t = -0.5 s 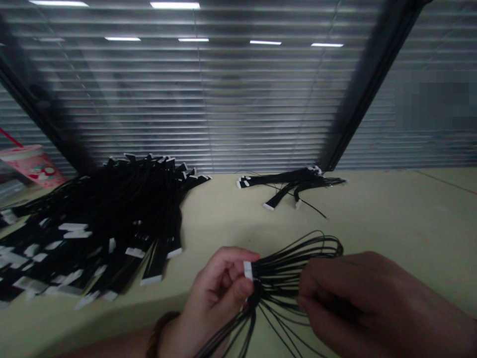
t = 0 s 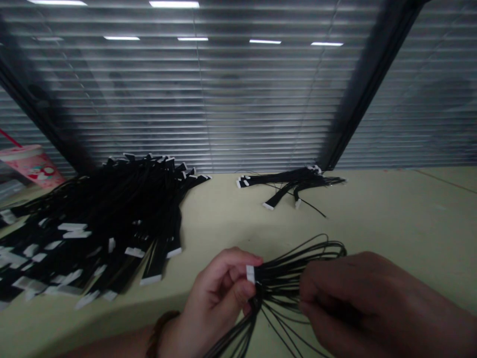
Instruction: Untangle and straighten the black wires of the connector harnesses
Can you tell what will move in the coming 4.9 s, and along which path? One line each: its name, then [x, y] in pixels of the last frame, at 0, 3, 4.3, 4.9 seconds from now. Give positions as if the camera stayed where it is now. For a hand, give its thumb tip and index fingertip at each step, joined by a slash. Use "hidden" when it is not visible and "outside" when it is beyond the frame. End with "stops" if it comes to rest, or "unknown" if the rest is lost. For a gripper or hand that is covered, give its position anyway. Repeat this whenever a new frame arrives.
black wire harness with white connectors: [287, 276] [285, 266] [277, 267] [284, 261]
left hand: [255, 278]/[263, 263] [241, 278]/[247, 257] [245, 280]/[252, 258] [259, 286]/[265, 265]

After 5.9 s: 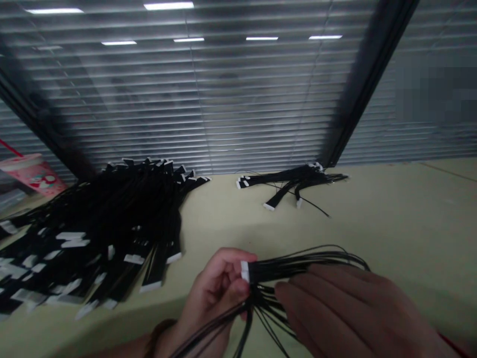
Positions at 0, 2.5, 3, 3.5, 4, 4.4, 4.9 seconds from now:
black wire harness with white connectors: [279, 271] [305, 287] [244, 249] [265, 265] [278, 295] [280, 294] [275, 290]
left hand: [248, 275]/[256, 262] [266, 319]/[268, 293] [228, 234]/[225, 222] [242, 255]/[243, 241] [258, 292]/[271, 276] [261, 299]/[276, 281] [259, 294]/[266, 273]

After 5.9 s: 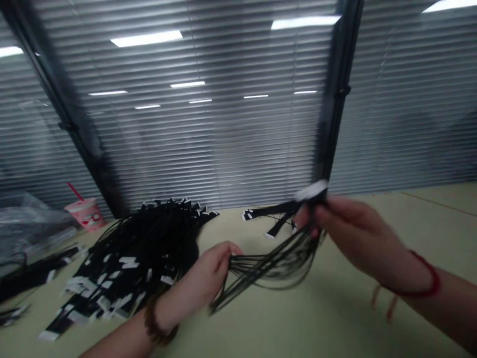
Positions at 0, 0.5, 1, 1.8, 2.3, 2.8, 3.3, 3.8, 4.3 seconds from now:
black wire harness with white connectors: [268, 266] [202, 215] [178, 282] [190, 282] [194, 241] [194, 241] [176, 238] hidden hidden
left hand: [240, 265]/[249, 265] [126, 259]/[146, 260] [204, 257]/[205, 259] [204, 249]/[199, 243] [143, 188]/[139, 185] [185, 242]/[176, 224] [177, 231]/[167, 212] [211, 222]/[209, 207] [283, 232]/[278, 230]
right hand: [308, 212]/[310, 225] [204, 159]/[203, 157] [324, 293]/[313, 276] [304, 243]/[297, 229] [304, 243]/[298, 233] [304, 245]/[299, 236] [305, 245]/[299, 237] [305, 242]/[299, 231] [304, 240]/[297, 225]

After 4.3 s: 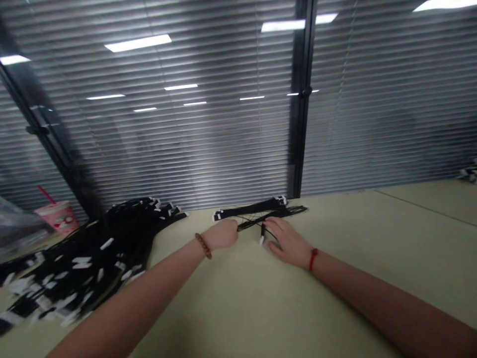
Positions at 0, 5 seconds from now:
black harness with loose wire ends: [253, 222] [236, 209]
left hand: [245, 234]/[242, 232] [221, 187]/[230, 198]
right hand: [266, 241]/[262, 226] [269, 176]/[264, 157]

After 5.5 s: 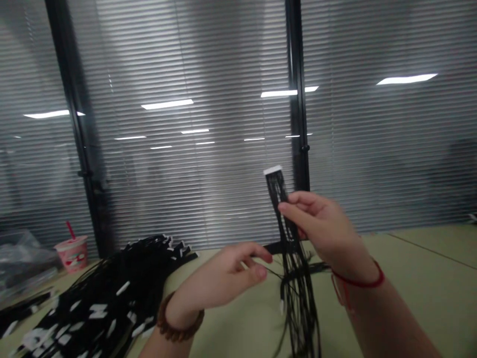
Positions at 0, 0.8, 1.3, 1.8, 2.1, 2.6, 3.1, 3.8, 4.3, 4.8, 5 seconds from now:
black harness with loose wire ends: [294, 264] [311, 214] [287, 219] [263, 210] [265, 234] [266, 252] [266, 256] [267, 233] [274, 254] [267, 247] [264, 242]
left hand: [271, 268]/[272, 260] [258, 285]/[262, 269] [227, 233]/[229, 235] [187, 209]/[191, 214] [213, 223]/[211, 225] [221, 233]/[205, 208] [229, 236]/[225, 250] [193, 220]/[193, 225] [232, 275]/[234, 270] [251, 254]/[238, 262] [199, 214]/[208, 249]
right hand: [276, 205]/[282, 212] [346, 181]/[345, 186] [338, 183]/[335, 192] [310, 183]/[306, 202] [303, 187]/[301, 204] [294, 189]/[292, 195] [279, 197]/[278, 193] [282, 206]/[290, 215] [281, 194]/[278, 199] [278, 194]/[274, 197] [270, 197]/[264, 202]

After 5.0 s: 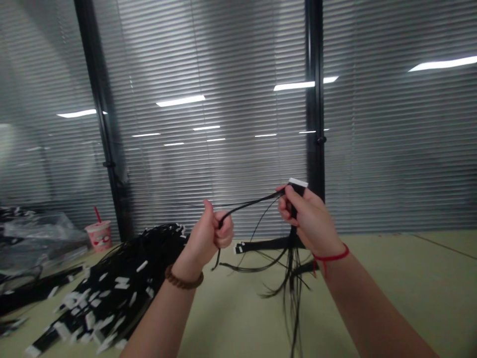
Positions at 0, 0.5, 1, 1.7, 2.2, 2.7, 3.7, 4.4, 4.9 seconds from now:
black harness with loose wire ends: [276, 229] [267, 237] [264, 249] [252, 251] [210, 227] [215, 231] [242, 221] [240, 223] [230, 273]
left hand: [212, 198]/[220, 232] [225, 222]/[231, 231] [236, 220]/[243, 209] [244, 225]/[253, 210] [163, 199]/[162, 196] [197, 203]/[196, 197] [209, 216]/[204, 225] [181, 198]/[184, 206] [249, 216]/[253, 232]
right hand: [282, 185]/[276, 191] [273, 194]/[265, 201] [257, 209]/[255, 224] [248, 220]/[235, 206] [253, 220]/[244, 232] [263, 239]/[265, 239] [350, 214]/[322, 186] [311, 194]/[305, 189] [250, 223]/[241, 209]

